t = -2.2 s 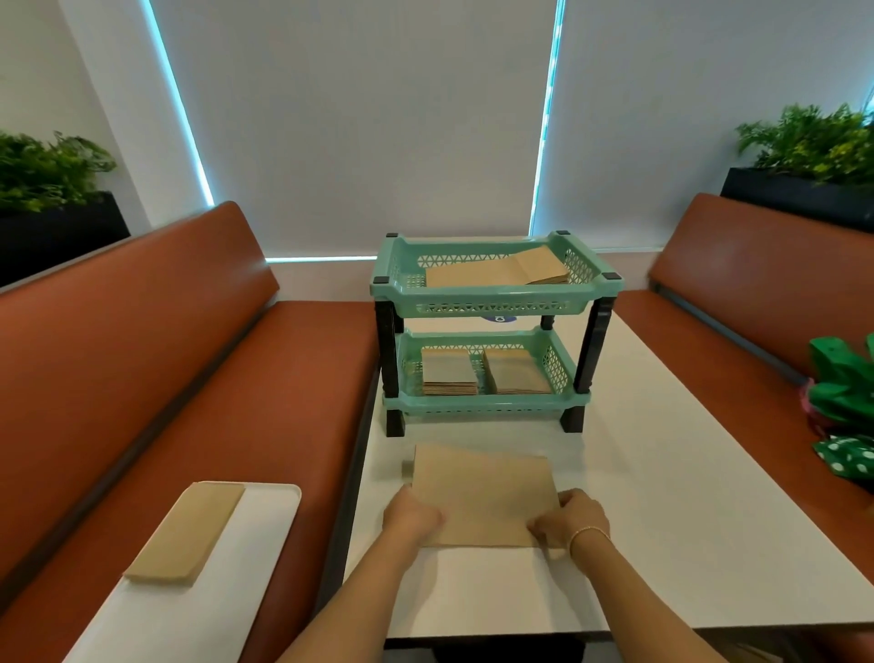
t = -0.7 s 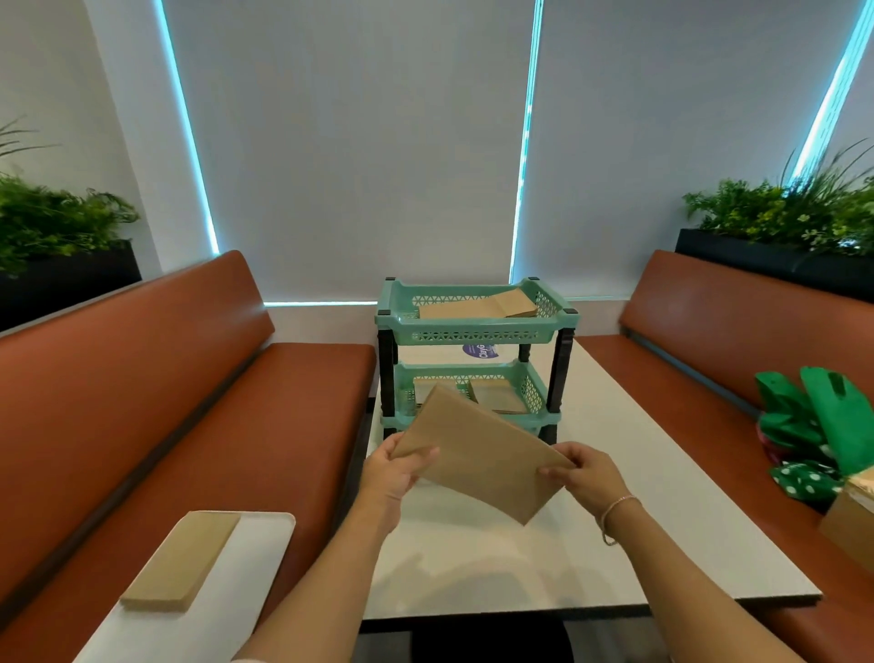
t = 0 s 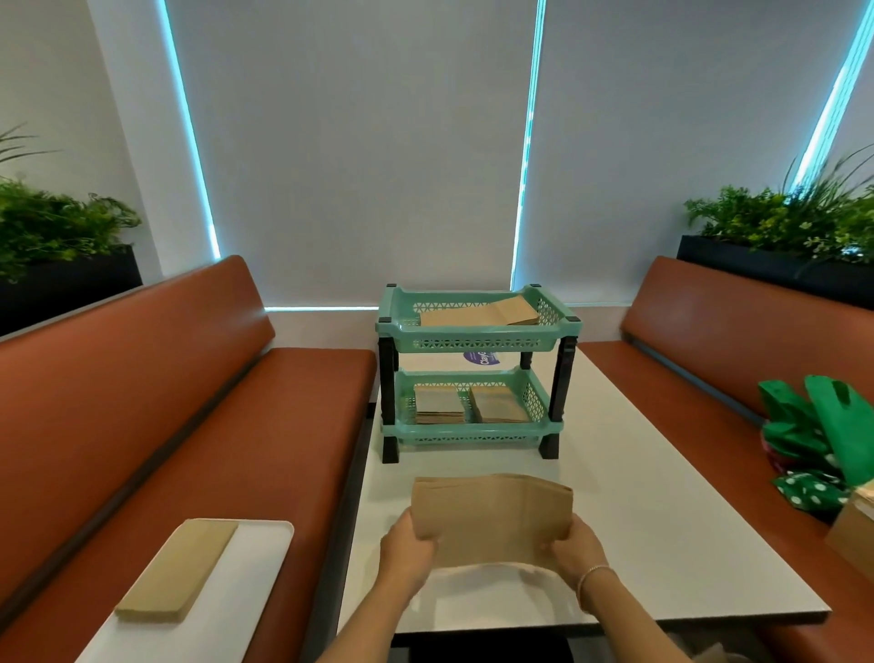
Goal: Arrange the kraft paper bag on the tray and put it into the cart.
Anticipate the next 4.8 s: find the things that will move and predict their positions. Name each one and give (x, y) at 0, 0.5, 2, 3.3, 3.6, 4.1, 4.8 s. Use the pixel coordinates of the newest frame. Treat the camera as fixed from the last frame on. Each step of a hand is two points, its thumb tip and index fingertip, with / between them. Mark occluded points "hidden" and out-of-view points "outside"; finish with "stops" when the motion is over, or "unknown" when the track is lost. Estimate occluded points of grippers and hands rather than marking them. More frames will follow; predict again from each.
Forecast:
stack of kraft paper bags: (492, 519) (488, 529) (478, 334) (474, 333) (478, 333) (473, 318) (473, 318)
left hand: (434, 536)/(434, 509) (436, 534)/(429, 511) (445, 306)/(424, 316) (432, 325)/(418, 318) (429, 319)/(419, 318) (430, 250)/(428, 249) (132, 528)/(115, 531)
right hand: (547, 550)/(537, 524) (554, 543)/(543, 513) (527, 303)/(527, 294) (519, 313)/(522, 315) (520, 312)/(521, 318) (463, 262)/(463, 257) (258, 473)/(261, 461)

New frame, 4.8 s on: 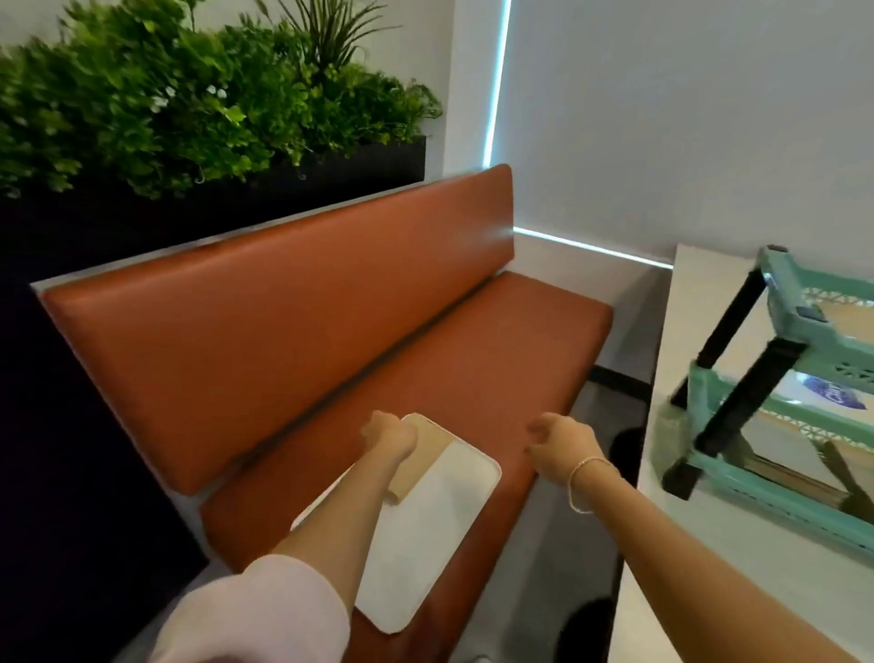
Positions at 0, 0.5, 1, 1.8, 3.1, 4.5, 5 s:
stack of kraft paper bags: (418, 455) (418, 455) (407, 451) (448, 444) (821, 617) outside outside
left hand: (397, 431)/(381, 424) (403, 476)/(373, 492) (401, 469)/(376, 485) (423, 460)/(410, 434) (777, 596)/(720, 529) (870, 625)/(835, 567) outside/(776, 648)
right hand: (528, 443)/(527, 426) (463, 450)/(462, 439) (457, 467)/(457, 455) (510, 457)/(508, 440) outside outside outside

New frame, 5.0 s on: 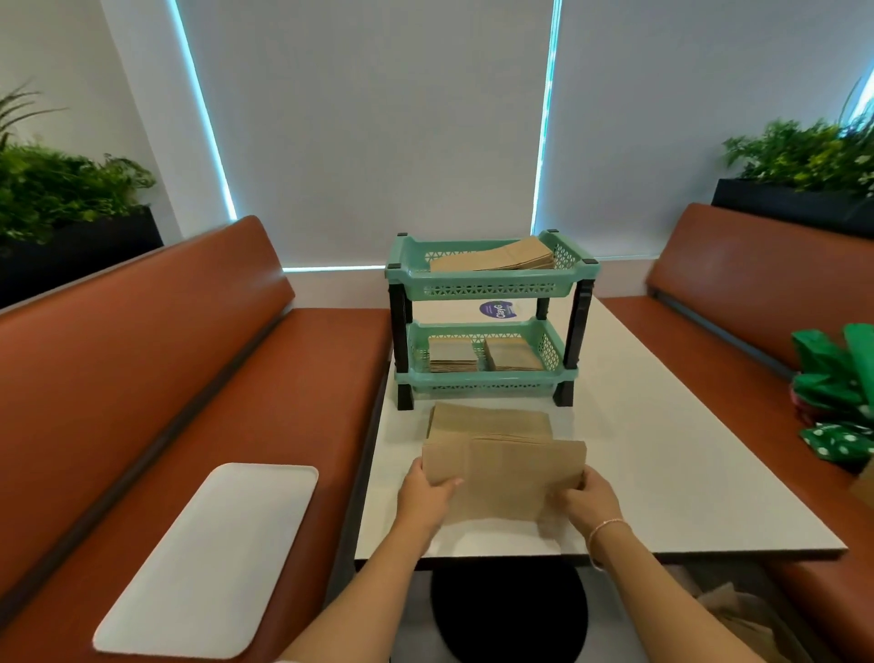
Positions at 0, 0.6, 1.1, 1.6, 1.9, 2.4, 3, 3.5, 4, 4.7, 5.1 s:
stack of kraft paper bags: (503, 477) (506, 486) (500, 423) (498, 447) (489, 458) (481, 445) (485, 471) (480, 472) (481, 476) (483, 410) (478, 292)
left hand: (461, 480)/(442, 455) (475, 487)/(456, 462) (471, 444)/(466, 437) (481, 460)/(465, 433) (478, 483)/(463, 461) (467, 421)/(456, 400) (443, 480)/(434, 454) (444, 473)/(433, 456) (435, 467)/(435, 452) (430, 404)/(430, 380) (420, 288)/(417, 286)
right hand: (555, 498)/(554, 475) (559, 505)/(559, 484) (478, 495)/(490, 475) (511, 483)/(506, 473) (502, 499)/(505, 481) (523, 499)/(516, 485) (545, 467)/(529, 445) (534, 457)/(521, 450) (531, 446)/(513, 448) (511, 390)/(523, 379) (531, 294)/(531, 282)

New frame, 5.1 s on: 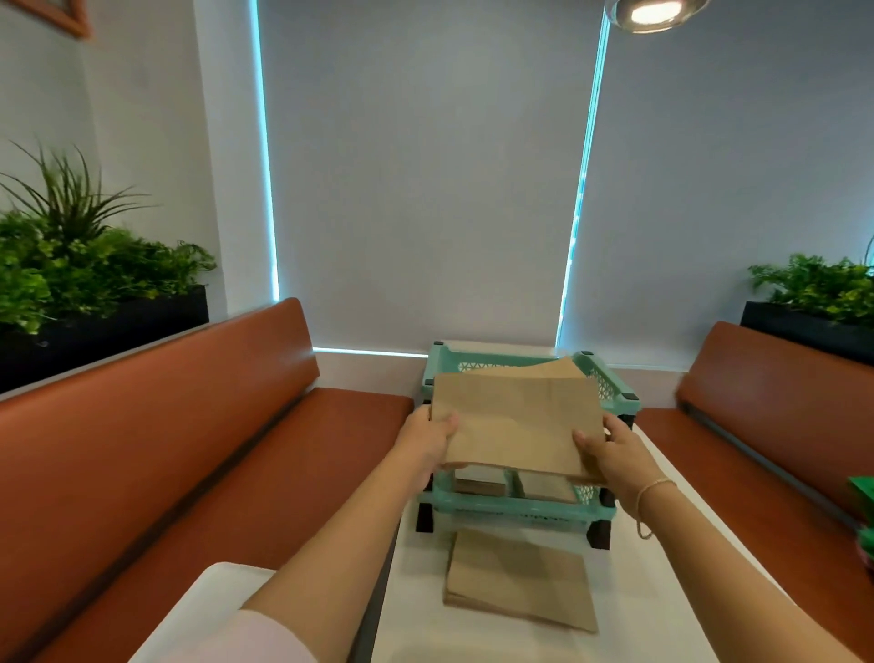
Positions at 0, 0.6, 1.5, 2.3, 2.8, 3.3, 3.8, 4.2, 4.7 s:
stack of kraft paper bags: (518, 425) (520, 342) (527, 374) stops
stack of kraft paper bags: (520, 578) (520, 578) (520, 578) (520, 578) (520, 578) (520, 578) (520, 578) (512, 588) (511, 595)
left hand: (458, 414)/(455, 409) (467, 341)/(461, 345) (474, 374)/(469, 378) (483, 377)/(469, 380) (488, 383)/(464, 378) (491, 344)/(480, 341) (493, 477)/(482, 469) (474, 574)/(445, 560) (467, 596)/(444, 579)
right hand: (572, 432)/(571, 417) (563, 338)/(565, 337) (571, 362)/(580, 374) (571, 371)/(574, 382) (570, 374)/(573, 382) (572, 343)/(591, 343) (578, 530)/(595, 507) (555, 617)/(596, 593) (560, 622)/(584, 608)

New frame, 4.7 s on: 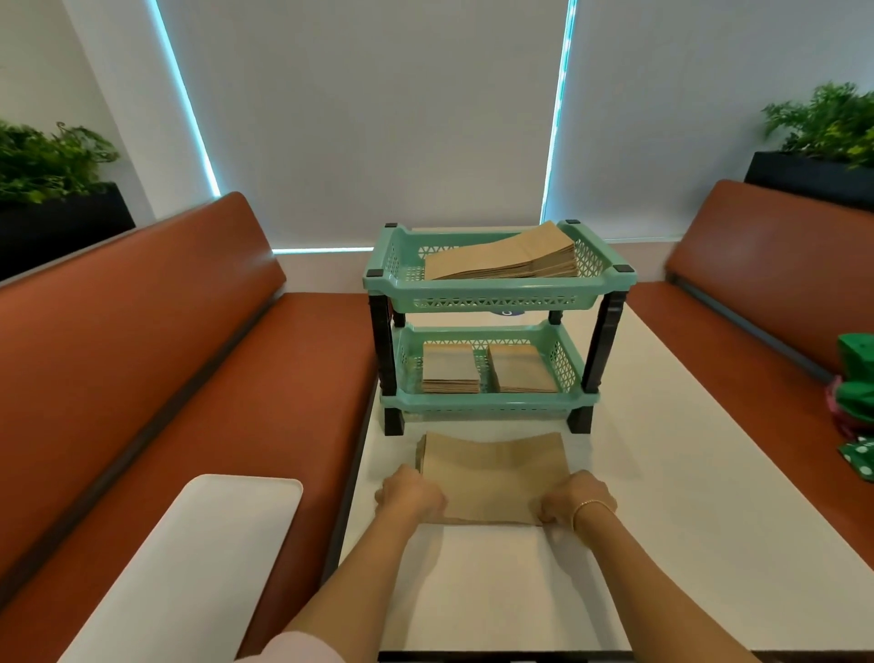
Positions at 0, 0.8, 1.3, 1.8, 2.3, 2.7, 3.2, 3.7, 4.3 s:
stack of kraft paper bags: (493, 478) (516, 455) (511, 481) (527, 437) (506, 450) (512, 473) (511, 461) (516, 464) (509, 442)
left hand: (440, 497)/(416, 482) (437, 483)/(439, 451) (448, 488)/(440, 462) (484, 488)/(475, 470) (484, 497)/(465, 460) (479, 524)/(479, 514) (494, 511)/(470, 470) (506, 498)/(482, 458) (440, 469)/(440, 430)
right hand: (536, 512)/(563, 494) (555, 490)/(564, 470) (559, 509)/(559, 486) (509, 511)/(514, 485) (523, 499)/(518, 468) (535, 529)/(526, 529) (537, 548)/(530, 507) (538, 529)/(533, 513) (569, 453)/(574, 422)

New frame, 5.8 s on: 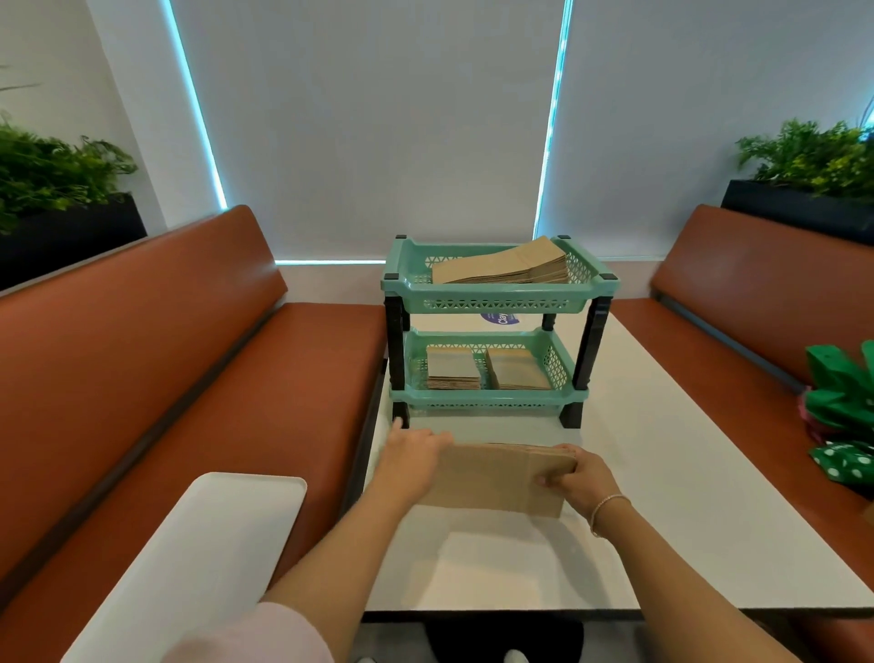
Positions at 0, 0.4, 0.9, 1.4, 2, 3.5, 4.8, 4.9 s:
stack of kraft paper bags: (494, 477) (493, 461) (494, 464) (508, 245) (496, 245) (498, 259) stops
left hand: (437, 447)/(444, 442) (437, 445)/(434, 433) (428, 473)/(430, 450) (444, 266)/(439, 256) (431, 247)/(427, 253) (436, 268)/(430, 276) (471, 265)/(466, 269) (476, 266)/(470, 270)
right hand: (540, 483)/(538, 464) (546, 471)/(544, 451) (556, 489)/(550, 472) (573, 262)/(577, 242) (552, 224)/(551, 232) (554, 249)/(554, 262) (553, 263)/(558, 262) (554, 261)/(557, 263)

